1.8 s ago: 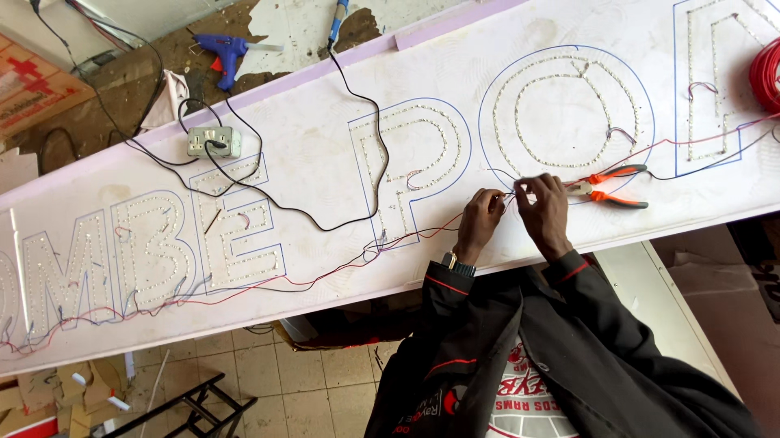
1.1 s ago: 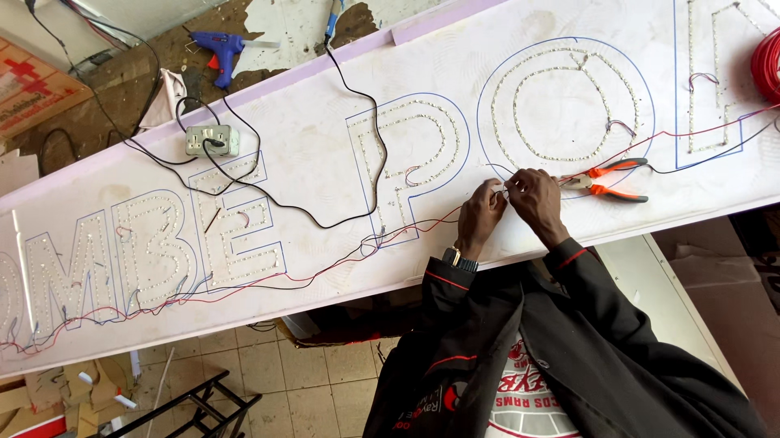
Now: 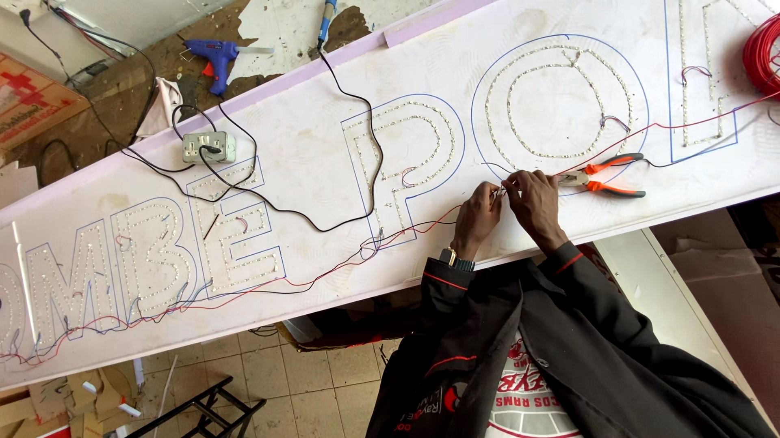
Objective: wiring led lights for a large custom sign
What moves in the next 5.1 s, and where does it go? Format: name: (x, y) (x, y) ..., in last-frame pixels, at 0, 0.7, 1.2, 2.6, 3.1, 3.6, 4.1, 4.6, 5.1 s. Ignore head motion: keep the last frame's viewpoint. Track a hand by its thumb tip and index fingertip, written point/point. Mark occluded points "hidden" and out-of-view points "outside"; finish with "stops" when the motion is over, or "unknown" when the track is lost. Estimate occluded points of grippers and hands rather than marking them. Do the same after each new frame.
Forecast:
right hand: (501, 182)/(509, 184) (500, 203)/(506, 194) (499, 182)/(502, 184) (502, 186)/(499, 187) (512, 170)/(506, 169) (502, 202)/(501, 194) (501, 193)/(502, 190) (511, 182)/(506, 176) (498, 190)/(498, 190)

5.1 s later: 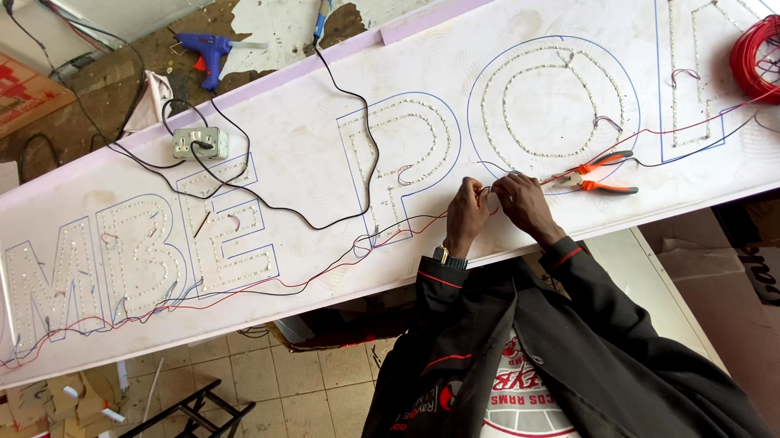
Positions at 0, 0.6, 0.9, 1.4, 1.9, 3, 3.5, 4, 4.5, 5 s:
long red wire: (429, 217) (425, 214) (426, 212) (425, 233) (411, 237) (433, 221) (442, 223) (456, 202) (461, 208) (458, 212)
long thin black wire: (430, 223) (427, 224) (429, 222) (427, 240) (417, 242) (448, 232) (457, 238) (473, 229) stops
left hand: (485, 190)/(481, 187) (475, 191)/(485, 182) (477, 192)/(488, 182) (472, 213)/(482, 204) (471, 213)/(469, 209) (450, 238)/(449, 222) (443, 230)/(444, 227) (454, 200)/(460, 197) (461, 208)/(464, 204) (455, 212)/(462, 208)
right hand: (494, 189)/(494, 189) (511, 197)/(503, 194) (515, 196)/(511, 191) (516, 205)/(509, 200) (514, 207)/(510, 200) (492, 211)/(489, 205) (502, 213)/(495, 203) (507, 217)/(501, 206) stops

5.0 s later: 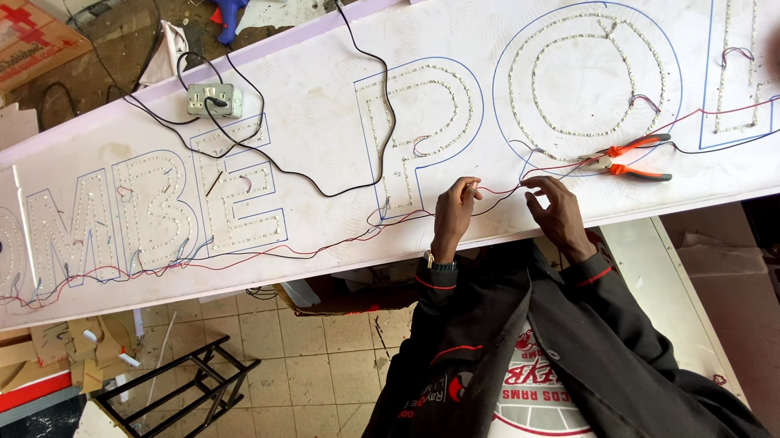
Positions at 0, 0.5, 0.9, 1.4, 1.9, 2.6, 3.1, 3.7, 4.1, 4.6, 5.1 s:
long red wire: (475, 186) (481, 194) (471, 204) (452, 211) (454, 212) (441, 210) (452, 203) (472, 203) (489, 200) (504, 200) (470, 190)
long thin black wire: (486, 211) (491, 206) (478, 205) (452, 216) (452, 216) (441, 216) (451, 202) (451, 202) (451, 202) (451, 202) (470, 184)
short blue lead wire: (522, 142) (522, 142) (522, 142) (522, 142) (530, 144) (521, 145) (521, 145) (533, 154) (533, 163) (536, 165) (529, 168)
left hand: (472, 186)/(480, 183) (484, 198)/(488, 197) (504, 193)/(497, 199) (514, 195)/(517, 188) (515, 193)/(515, 189) (506, 192)/(495, 189) (508, 145)/(518, 154) (537, 156)/(536, 155) (535, 169)/(528, 171) (521, 137)/(522, 140) (524, 195)/(531, 186)
right hand: (527, 195)/(520, 184) (531, 191)/(527, 182) (535, 187)/(529, 184) (552, 161)/(553, 155) (541, 156)/(539, 150) (536, 170)/(530, 165) (544, 181)/(540, 184) (535, 185)/(532, 181) (547, 175)/(547, 169) (533, 180)/(528, 178) (534, 187)/(528, 183)

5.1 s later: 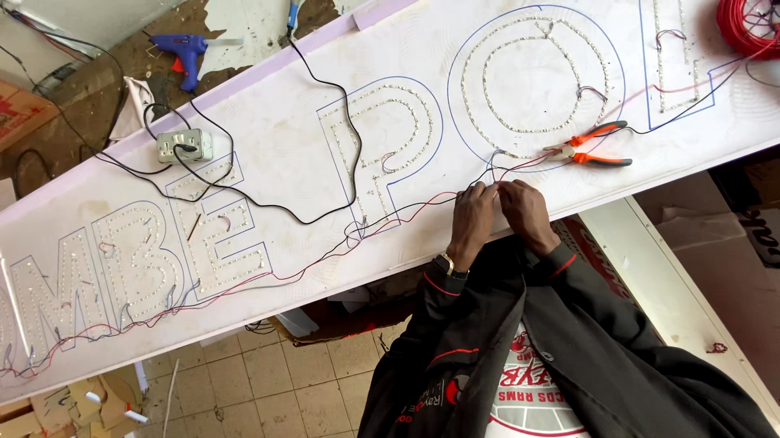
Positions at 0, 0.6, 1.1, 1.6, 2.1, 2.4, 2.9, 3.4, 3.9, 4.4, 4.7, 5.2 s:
right hand: (500, 189)/(495, 186) (501, 195)/(497, 195) (498, 187)/(499, 187) (492, 182)/(492, 179) (491, 178)/(492, 174) (489, 177)/(491, 173) (492, 195)/(497, 187) (497, 185)/(490, 186) (491, 177)/(490, 177) (498, 194)/(498, 183) (493, 188)/(497, 177) (491, 184)/(493, 182)

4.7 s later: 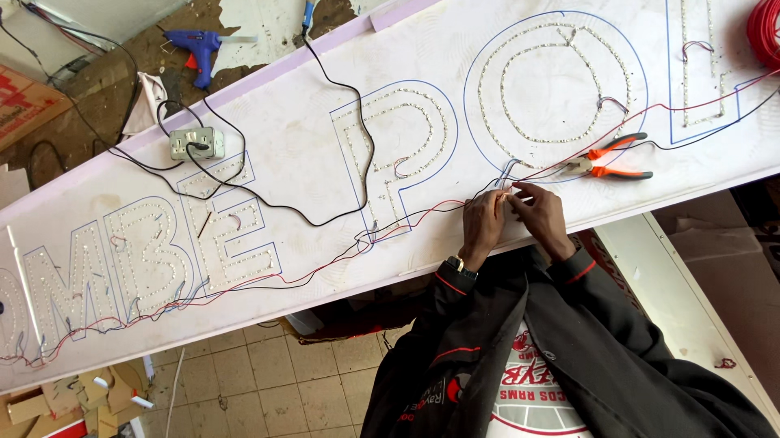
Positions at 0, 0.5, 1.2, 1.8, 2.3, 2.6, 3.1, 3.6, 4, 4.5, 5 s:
right hand: (507, 197)/(512, 185) (505, 193)/(508, 191) (506, 187)/(505, 186) (517, 194)/(519, 191) (512, 199)/(510, 202) (513, 198)/(510, 199) (508, 189)/(507, 189) (515, 203)/(518, 198) (511, 200)/(511, 201) (506, 193)/(508, 194) (517, 196)/(516, 190)

